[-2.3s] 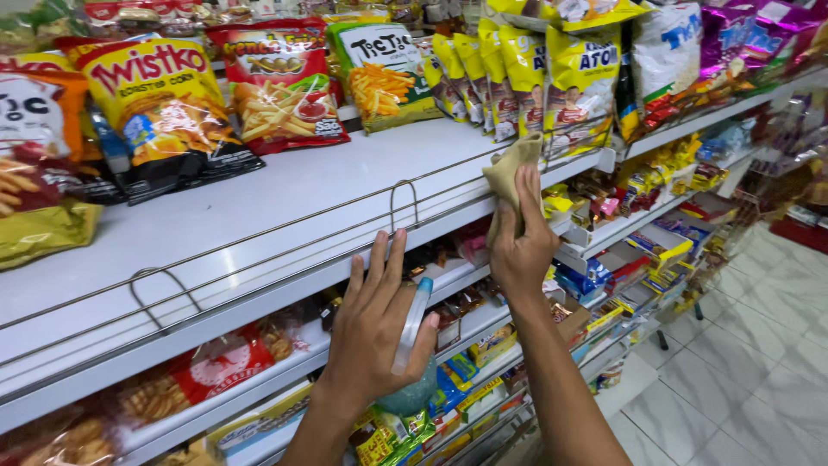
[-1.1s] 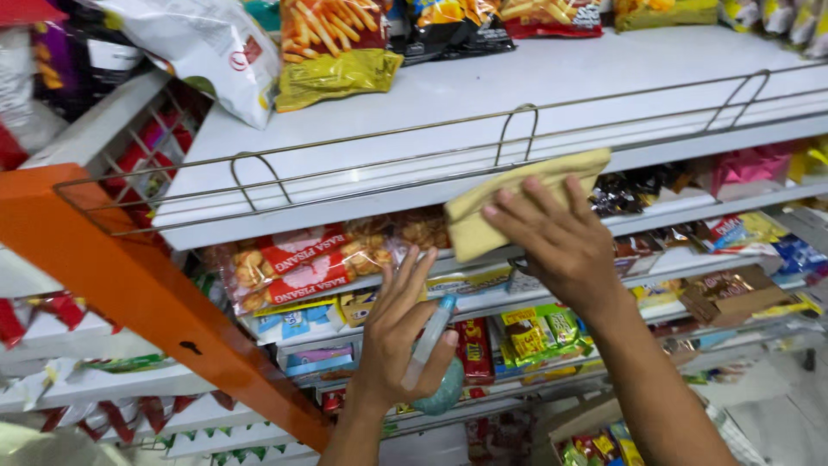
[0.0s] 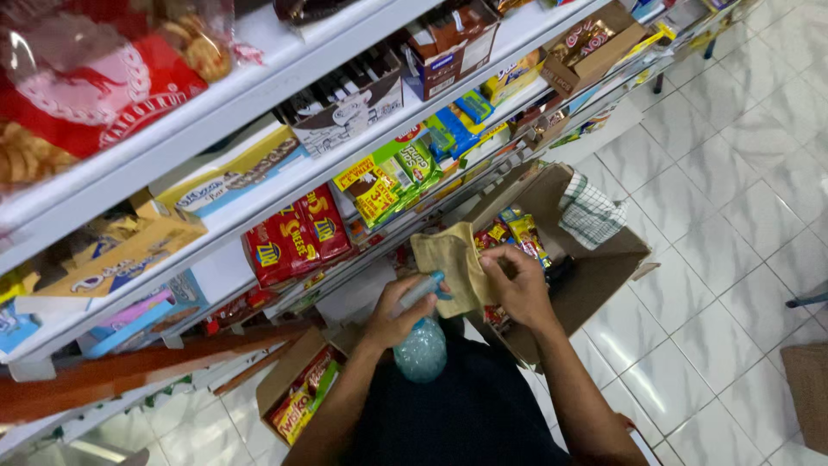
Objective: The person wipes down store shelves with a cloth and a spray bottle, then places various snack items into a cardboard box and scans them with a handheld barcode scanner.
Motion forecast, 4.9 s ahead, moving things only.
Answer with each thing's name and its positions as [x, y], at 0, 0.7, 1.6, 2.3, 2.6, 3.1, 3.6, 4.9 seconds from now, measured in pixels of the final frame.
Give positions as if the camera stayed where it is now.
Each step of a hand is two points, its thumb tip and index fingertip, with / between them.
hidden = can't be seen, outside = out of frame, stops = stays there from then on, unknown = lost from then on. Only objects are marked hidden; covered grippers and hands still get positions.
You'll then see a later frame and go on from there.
yellow cloth: [450, 268] [480, 284] [436, 307] [429, 344] [439, 323] [471, 219] [440, 233] [431, 248]
blue spray bottle: [419, 339] [460, 335] [377, 406] [390, 383] [386, 350] [409, 319] [420, 309] [408, 334]
left hand: [436, 298]/[445, 292] [468, 300]/[473, 297] [404, 348]/[411, 336] [420, 350]/[411, 330] [404, 320]/[393, 308] [397, 288]/[391, 277] [414, 282]/[406, 273] [418, 301]/[414, 285]
right hand: [484, 263]/[481, 261] [503, 277]/[487, 262] [434, 313]/[428, 296] [423, 342]/[436, 345] [471, 310]/[470, 307] [461, 268]/[453, 253] [449, 260]/[456, 256] [430, 269]/[432, 244]

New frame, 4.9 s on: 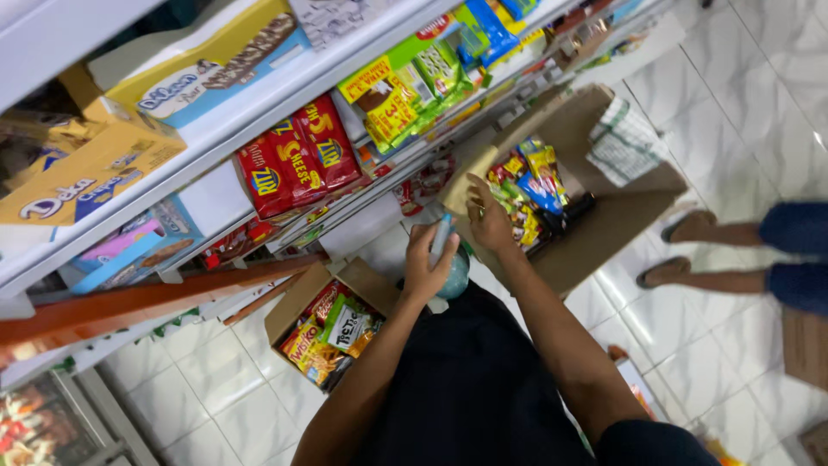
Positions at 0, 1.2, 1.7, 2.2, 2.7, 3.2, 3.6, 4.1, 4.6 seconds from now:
yellow cloth: [466, 185] [496, 179] stops
blue spray bottle: [448, 267] [625, 212] [624, 168] [594, 158] [597, 169] stops
green and white checkered cloth: [625, 142] [645, 147] [675, 172] [675, 184] [679, 178] [666, 188] [654, 185] [662, 192] [572, 160]
pair of green biscuit packs: [511, 207] [511, 207] [511, 207] [511, 207] [511, 207] [511, 207] [518, 186] [541, 176] [492, 233]
left hand: [455, 237]/[450, 220] [622, 204]/[605, 184] [621, 155]/[604, 139] [604, 166]/[576, 146] [573, 211]/[556, 201] [503, 205]/[489, 210] [532, 191]/[511, 199] [550, 184]/[542, 181] [493, 233]/[489, 231]
right hand: [466, 205]/[468, 179] [651, 165]/[664, 133] [682, 163]/[681, 164] [674, 185]/[669, 187] [684, 179]/[676, 171] [666, 162]/[664, 179] [658, 173]/[659, 182] [663, 155]/[660, 179] [599, 151]/[590, 167]

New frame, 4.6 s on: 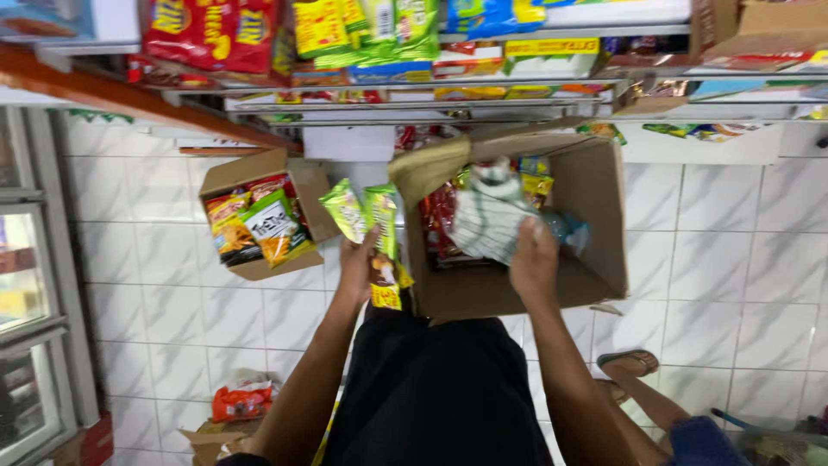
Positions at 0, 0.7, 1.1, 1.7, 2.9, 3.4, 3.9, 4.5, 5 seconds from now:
green and white checkered cloth: [492, 214] [379, 286] [389, 249] [358, 240] [374, 223] [376, 226] stops
pair of green biscuit packs: [369, 230] [349, 227] [341, 252] [251, 284] [260, 274] [310, 275] [419, 283] [452, 275] [437, 286]
black barcode scanner: [523, 270] [523, 270] [523, 270] [523, 270] [523, 270] [523, 270] [523, 270] [523, 270] [490, 251]
left hand: [378, 232]/[380, 229] [350, 245]/[356, 247] [332, 264]/[346, 258] [249, 281]/[254, 257] [214, 255]/[260, 236] [275, 255]/[314, 238] [413, 255]/[442, 258] [448, 248]/[469, 249] [428, 260]/[454, 255]
right hand: [520, 221]/[508, 232] [372, 330]/[360, 296] [357, 291]/[378, 256] [302, 288]/[328, 252] [379, 268]/[382, 271] [375, 271]/[378, 239] [461, 275]/[465, 263] [481, 237]/[486, 229] [496, 261]/[502, 248]

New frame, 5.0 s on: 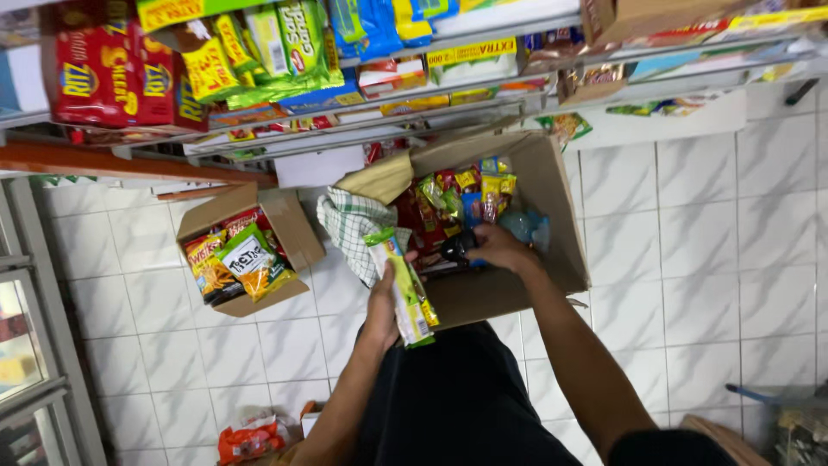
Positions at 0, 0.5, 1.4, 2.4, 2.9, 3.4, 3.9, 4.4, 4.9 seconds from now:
pair of green biscuit packs: [402, 287] [388, 289] [202, 266] [114, 265] [65, 257] [47, 256] [51, 257] [85, 251] [98, 252]
black barcode scanner: [461, 246] [486, 248] [296, 257] [207, 234] [190, 269] [134, 305] [162, 289] [228, 230] [207, 235]
left hand: [388, 261]/[416, 253] [378, 266]/[410, 276] [213, 262]/[228, 240] [119, 269]/[147, 249] [79, 253]/[104, 234] [65, 254]/[85, 236] [63, 260]/[89, 238] [61, 283]/[78, 249] [76, 255]/[112, 233]
right hand: [467, 256]/[472, 242] [506, 244]/[499, 229] [245, 295]/[260, 253] [159, 283]/[150, 239] [132, 320]/[147, 301] [66, 358]/[84, 342] [93, 333]/[115, 315] [154, 256]/[180, 226] [147, 269]/[160, 243]

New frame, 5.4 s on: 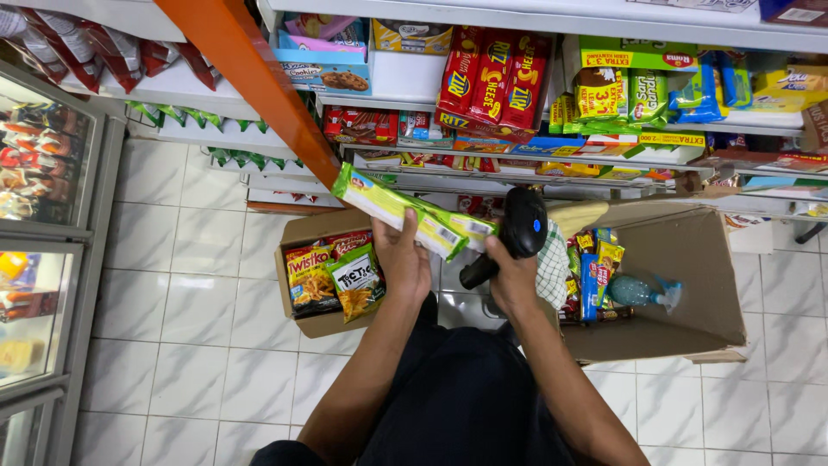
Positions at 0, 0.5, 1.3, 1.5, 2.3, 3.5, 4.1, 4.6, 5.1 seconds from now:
pair of green biscuit packs: [408, 214] [407, 208] [401, 214] [393, 215] [423, 256] [573, 223] [593, 166] [592, 158] [588, 144]
black barcode scanner: [520, 225] [517, 217] [515, 219] [495, 241] [500, 256] [609, 271] [635, 199] [637, 182] [619, 183]
left hand: [410, 212]/[394, 197] [420, 212]/[414, 198] [437, 223]/[440, 214] [429, 217]/[431, 208] [456, 232]/[444, 213] [569, 217]/[566, 200] [549, 156]/[546, 155] [535, 147]/[537, 160] [533, 151]/[539, 160]
right hand: [486, 240]/[498, 221] [475, 227]/[490, 216] [474, 234]/[483, 217] [461, 261]/[467, 250] [474, 270]/[469, 259] [571, 272]/[591, 258] [598, 201]/[608, 193] [603, 176]/[610, 175] [585, 171]/[597, 170]

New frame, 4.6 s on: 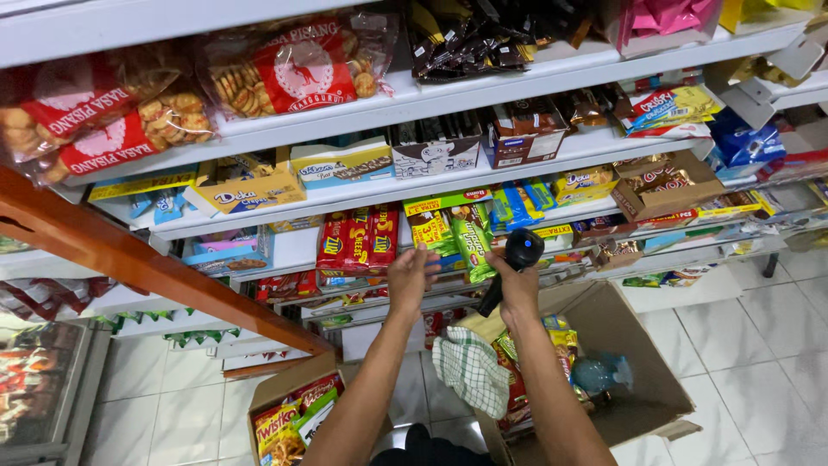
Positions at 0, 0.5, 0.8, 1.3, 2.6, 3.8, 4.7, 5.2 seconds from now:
pair of green biscuit packs: [472, 243] [468, 231] [465, 234] [480, 204] stops
black barcode scanner: [520, 254] [509, 256] [500, 248] [483, 237] [593, 370] [604, 347] [622, 320] [613, 329]
pair of green biscuit packs: hidden hidden hidden hidden [529, 323] [532, 303] [573, 323] [565, 343]
left hand: [421, 246]/[432, 254] [420, 250]/[433, 255] [424, 249]/[435, 260] [423, 249]/[437, 252] [559, 365]/[556, 360] [546, 309]/[521, 294] [576, 315]/[573, 315] [553, 327]/[547, 316]
right hand: [487, 256]/[496, 252] [475, 254]/[487, 249] [465, 244]/[473, 244] [455, 244]/[462, 245] [591, 385]/[603, 357] [618, 365]/[613, 334] [608, 338]/[609, 330] [588, 347]/[592, 334]

